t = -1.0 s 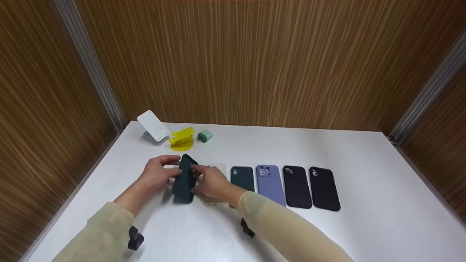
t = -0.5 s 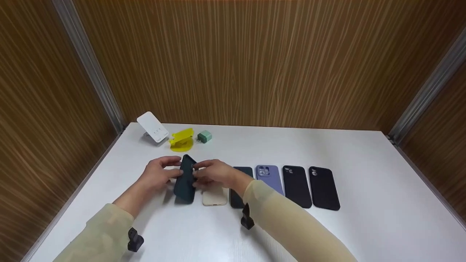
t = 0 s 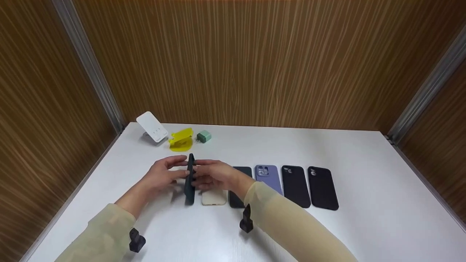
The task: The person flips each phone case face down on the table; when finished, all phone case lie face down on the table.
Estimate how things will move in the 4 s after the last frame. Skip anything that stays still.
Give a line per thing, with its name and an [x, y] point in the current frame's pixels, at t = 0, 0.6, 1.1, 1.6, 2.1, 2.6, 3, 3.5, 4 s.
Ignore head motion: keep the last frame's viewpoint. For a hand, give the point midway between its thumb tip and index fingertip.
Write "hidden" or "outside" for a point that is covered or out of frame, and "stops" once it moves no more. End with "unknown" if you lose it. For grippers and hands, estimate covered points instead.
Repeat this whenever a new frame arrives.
left hand: [193, 162] [198, 167] [198, 172] [197, 168] [190, 164] [187, 165] [184, 167] [184, 170] [184, 172]
right hand: [197, 164] [199, 163] [201, 163] [205, 158] [209, 160] [205, 167] [203, 173] [202, 174] [203, 177]

